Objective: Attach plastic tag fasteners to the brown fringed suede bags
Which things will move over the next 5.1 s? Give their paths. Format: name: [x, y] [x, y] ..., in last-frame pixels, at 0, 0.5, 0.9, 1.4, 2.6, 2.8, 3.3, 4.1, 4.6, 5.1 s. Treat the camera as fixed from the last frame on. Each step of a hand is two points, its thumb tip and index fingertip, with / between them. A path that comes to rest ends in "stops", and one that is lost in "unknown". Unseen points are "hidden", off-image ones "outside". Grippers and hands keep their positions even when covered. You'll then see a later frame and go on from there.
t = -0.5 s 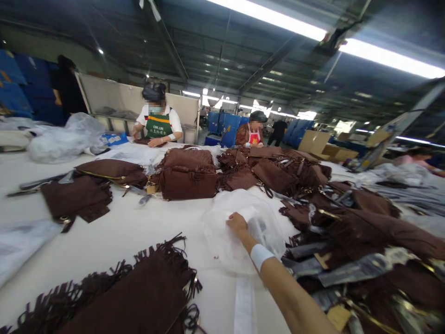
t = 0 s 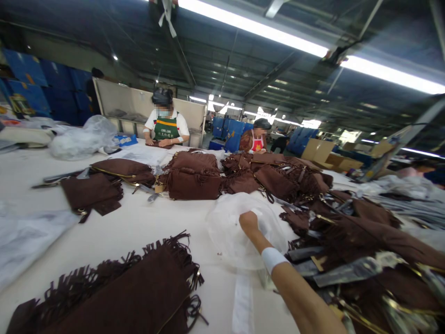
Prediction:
brown fringed suede bag: [132, 295] [132, 295] [132, 295] [132, 295] [143, 303] [141, 305] [142, 305] [142, 307] [143, 304] [140, 307]
small clear plastic sleeve: hidden [211, 298] outside outside hidden hidden hidden hidden hidden hidden
right hand: [236, 211]/[239, 210] [210, 303]/[212, 304] outside outside unknown

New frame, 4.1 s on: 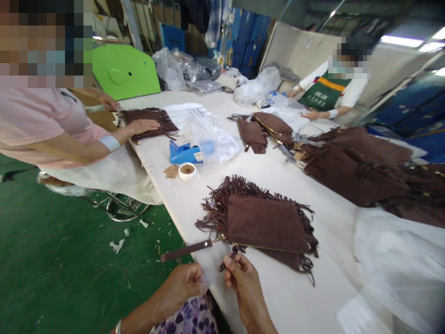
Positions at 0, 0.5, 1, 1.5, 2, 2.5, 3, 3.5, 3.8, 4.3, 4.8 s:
brown fringed suede bag: [263, 224] [264, 223] [266, 224] [252, 241] [254, 240] [257, 238] [258, 238] [260, 243] [255, 231] [259, 238] [256, 236]
small clear plastic sleeve: [209, 276] [215, 273] [216, 282] [195, 300] [197, 301] [205, 297] [208, 294] [214, 288] [213, 293] [212, 303] [209, 302]
left hand: [210, 286]/[201, 288] [216, 282]/[208, 285] [229, 268]/[225, 280] [200, 291]/[195, 304] [209, 274]/[212, 296] [214, 275]/[215, 295] [217, 270]/[218, 289] [217, 278]/[218, 285] [198, 248]/[209, 251] [217, 264]/[221, 281] [218, 263]/[216, 273]
right hand: [227, 256]/[230, 265] [226, 257]/[229, 265] [226, 260]/[231, 272] [218, 265]/[215, 278] [219, 267]/[216, 280] [221, 266]/[217, 281] [224, 267]/[217, 281] [223, 270]/[216, 279] unknown

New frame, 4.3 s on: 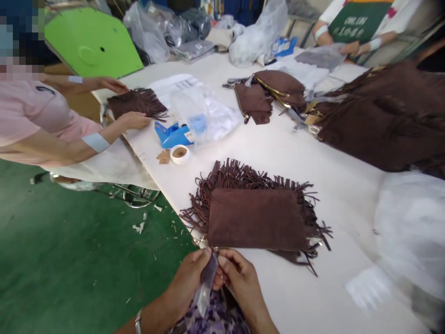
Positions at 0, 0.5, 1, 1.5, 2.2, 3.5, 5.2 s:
small clear plastic sleeve: [207, 283] [204, 282] [205, 279] [205, 272] [206, 264] [212, 271] [196, 295]
left hand: [211, 246]/[218, 261] [213, 246]/[213, 254] [211, 246]/[212, 253] [212, 256]/[214, 265] [210, 255]/[213, 258] [216, 247]/[214, 259] [210, 265]/[208, 269]
right hand: [220, 256]/[216, 260] [223, 259]/[219, 265] [220, 263]/[216, 269] [222, 260]/[217, 257] [221, 264]/[214, 253] [221, 254]/[217, 256] [215, 273]/[212, 274]

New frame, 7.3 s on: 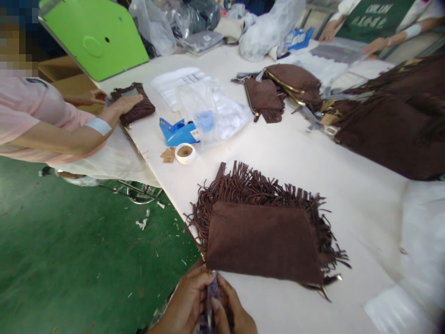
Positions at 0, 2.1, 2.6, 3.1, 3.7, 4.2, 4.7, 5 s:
brown fringed suede bag: [261, 239] hidden hidden hidden [256, 244] stops
small clear plastic sleeve: [211, 299] hidden hidden hidden [198, 306] [201, 300] [203, 293] [202, 301]
thin plastic tag fastener: hidden hidden outside outside [204, 281] [207, 282] stops
right hand: [220, 299]/[219, 277] outside outside outside [213, 285]/[201, 279] [219, 284]/[208, 270] [220, 282]/[211, 268] [222, 284]/[212, 272]

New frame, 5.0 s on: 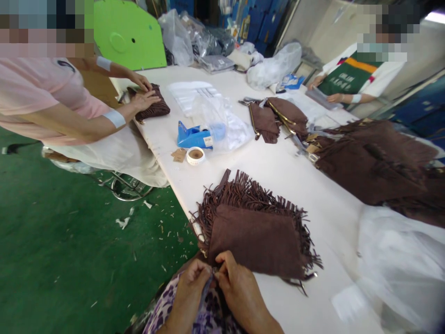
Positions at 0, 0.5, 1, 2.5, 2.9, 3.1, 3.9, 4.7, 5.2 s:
brown fringed suede bag: [254, 239] [253, 238] [253, 238] [256, 242] [255, 242] [257, 242] [259, 246] [256, 245] [255, 248]
small clear plastic sleeve: [207, 289] [206, 291] [205, 297] [216, 315] [215, 312] [217, 316] [213, 318] [213, 316] [211, 311]
left hand: [211, 266]/[211, 274] [213, 267]/[211, 275] [214, 273]/[212, 273] [224, 288]/[229, 289] [223, 285]/[221, 287] [225, 288]/[222, 290] [224, 293]/[225, 291] [222, 291]/[214, 294] unknown
right hand: [225, 274]/[216, 263] [227, 275]/[221, 270] [225, 278]/[220, 278] [231, 292]/[226, 296] [230, 291]/[227, 295] [230, 291]/[227, 295] [239, 303]/[232, 300] [226, 294]/[222, 297] unknown

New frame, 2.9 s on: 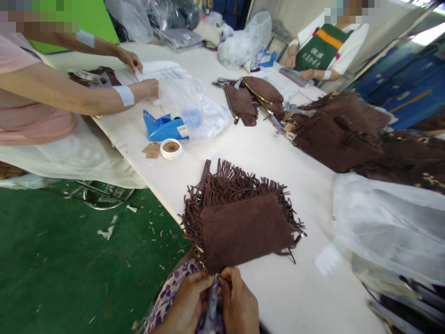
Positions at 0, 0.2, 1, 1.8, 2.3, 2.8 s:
left hand: [217, 275]/[215, 278] [219, 278]/[216, 281] [219, 283]/[220, 280] [217, 281]/[210, 285] unknown
right hand: [225, 278]/[223, 283] [225, 278]/[222, 283] [235, 288]/[228, 287] [221, 283]/[217, 287] unknown

